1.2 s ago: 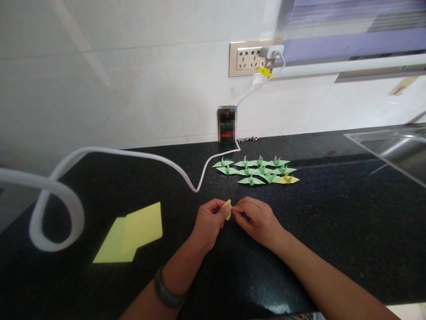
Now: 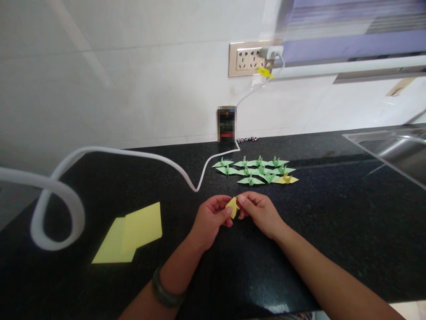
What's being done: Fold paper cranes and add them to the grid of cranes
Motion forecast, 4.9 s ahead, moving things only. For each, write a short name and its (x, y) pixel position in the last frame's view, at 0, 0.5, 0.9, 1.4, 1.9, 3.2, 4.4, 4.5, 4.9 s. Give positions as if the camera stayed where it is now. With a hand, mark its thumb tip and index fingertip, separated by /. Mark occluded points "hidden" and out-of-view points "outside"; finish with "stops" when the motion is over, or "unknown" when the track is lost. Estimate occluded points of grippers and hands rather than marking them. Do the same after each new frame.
left hand: (233, 209)/(232, 201) (232, 207)/(231, 204) (236, 209)/(234, 209) (233, 206)/(236, 207) (235, 213)/(235, 209) (234, 216)/(235, 216) stops
right hand: (239, 200)/(236, 207) (236, 205)/(237, 206) (238, 209)/(237, 212) (238, 207)/(237, 210) (237, 209)/(237, 212) (236, 206)/(237, 208) (239, 204)/(240, 214) (239, 204)/(243, 216) (238, 204)/(253, 225)

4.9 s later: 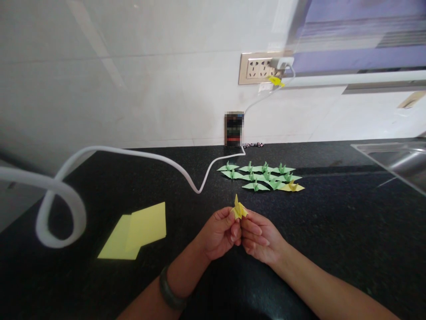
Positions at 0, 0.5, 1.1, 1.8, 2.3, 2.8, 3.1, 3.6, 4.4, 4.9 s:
yellow paper crane: (240, 210) (240, 209) (240, 209) (242, 203) (236, 203) (228, 202) (217, 197) (230, 225) (232, 183) (233, 184)
left hand: (235, 213)/(237, 221) (237, 213)/(237, 222) (238, 213)/(239, 222) (232, 208)/(233, 215) (225, 201)/(234, 213) (221, 198)/(223, 207) (218, 198)/(217, 208) (229, 208)/(224, 219) (113, 260)/(112, 279) (162, 247)/(156, 219)
right hand: (243, 208)/(258, 231) (244, 206)/(257, 228) (244, 207)/(261, 228) (248, 206)/(259, 220) (247, 202)/(247, 214) (244, 206)/(242, 212) (253, 197)/(252, 204) (241, 216)/(241, 218) (236, 181)/(237, 185) (233, 197)/(235, 200)

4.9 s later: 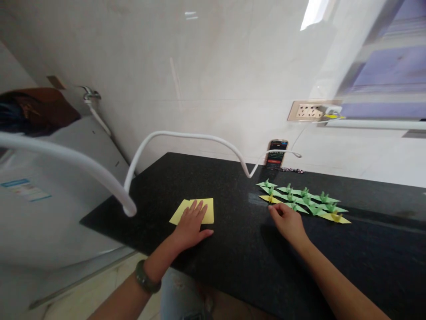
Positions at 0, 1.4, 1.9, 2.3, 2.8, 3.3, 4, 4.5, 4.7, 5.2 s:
yellow paper sheet: (182, 213) (164, 204) (237, 209) (281, 258) (279, 231) (270, 213) (270, 216) stops
yellow paper sheet: (203, 211) (187, 213) stops
left hand: (210, 230)/(206, 208) (162, 207)/(158, 209) (223, 212)/(227, 211) (277, 242)/(285, 238) (278, 227)/(288, 229) (275, 219)/(271, 213) (271, 214)/(266, 213) (271, 214)/(267, 215) stops
right hand: (272, 209)/(272, 213) (202, 231)/(190, 225) (248, 216)/(243, 211) (310, 282)/(292, 272) (297, 237)/(298, 239) (285, 212)/(284, 210) (285, 214)/(287, 221) stops

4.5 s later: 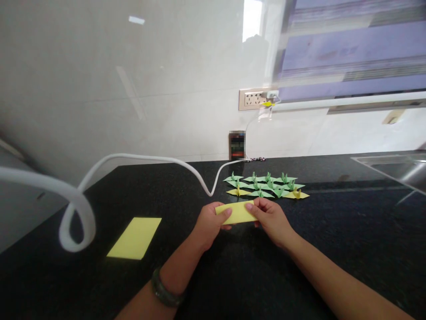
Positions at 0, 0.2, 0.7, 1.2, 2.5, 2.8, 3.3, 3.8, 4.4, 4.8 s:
yellow paper sheet: (236, 212) (236, 213) (236, 213) (239, 228) (240, 213) (239, 219) (239, 220) (237, 226) (251, 198) (230, 219)
left hand: (233, 209)/(231, 211) (233, 210)/(231, 211) (233, 209)/(232, 211) (237, 220)/(238, 223) (239, 220)/(232, 200) (236, 219)/(238, 221) (232, 219)/(236, 221) (230, 219)/(232, 223) (221, 205)/(222, 209) (230, 211)/(236, 211)
right hand: (248, 205)/(252, 213) (248, 205)/(252, 213) (249, 205)/(252, 213) (245, 213)/(251, 221) (249, 210)/(246, 215) (246, 219)/(242, 222) (248, 219)/(244, 222) (248, 221)/(244, 224) (257, 206)/(254, 205) (236, 239)/(230, 240)

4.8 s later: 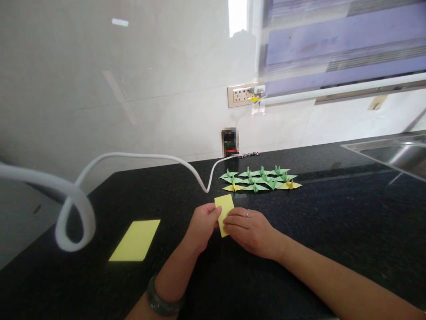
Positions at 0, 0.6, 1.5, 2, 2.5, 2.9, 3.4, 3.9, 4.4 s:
yellow paper sheet: (225, 214) (235, 215) (237, 218) (237, 218) (236, 223) (240, 216) (241, 218) (238, 211) (224, 200)
left hand: (224, 207)/(231, 207) (233, 213)/(240, 212) (237, 218)/(242, 218) (236, 217)/(241, 219) (230, 213)/(233, 218) (234, 217)/(237, 222) (233, 221)/(231, 230) (228, 218)/(228, 225) (221, 210)/(220, 218)
right hand: (230, 233)/(225, 234) (239, 210)/(239, 213) (236, 212)/(236, 207) (237, 210)/(237, 214) (236, 214)/(235, 218) (240, 208)/(239, 214) (240, 211)/(240, 216) (232, 224)/(231, 221) (244, 206)/(245, 209)

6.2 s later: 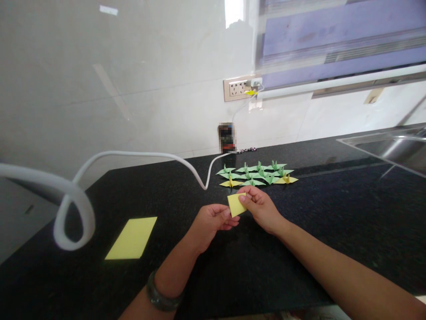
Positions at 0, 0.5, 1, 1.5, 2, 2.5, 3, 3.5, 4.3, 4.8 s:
yellow paper sheet: (237, 204) (235, 207) (228, 204) (223, 198) (227, 200) (226, 201) (226, 202) (227, 201) (220, 196) (234, 209)
left hand: (232, 210)/(236, 213) (233, 215)/(236, 213) (235, 214)/(236, 220) (226, 204)/(229, 204) (230, 208)/(235, 209) (232, 209)/(235, 213) (233, 210)/(235, 215) (232, 210)/(235, 216) (225, 205)/(227, 212) (225, 205)/(226, 209)
right hand: (241, 197)/(239, 197) (239, 199)/(236, 198) (236, 217)/(228, 209) (236, 207)/(233, 207) (239, 201)/(239, 203) (238, 202)/(238, 204) (236, 202)/(237, 198) (236, 203)/(238, 209) (244, 197)/(246, 202) (232, 220)/(233, 225)

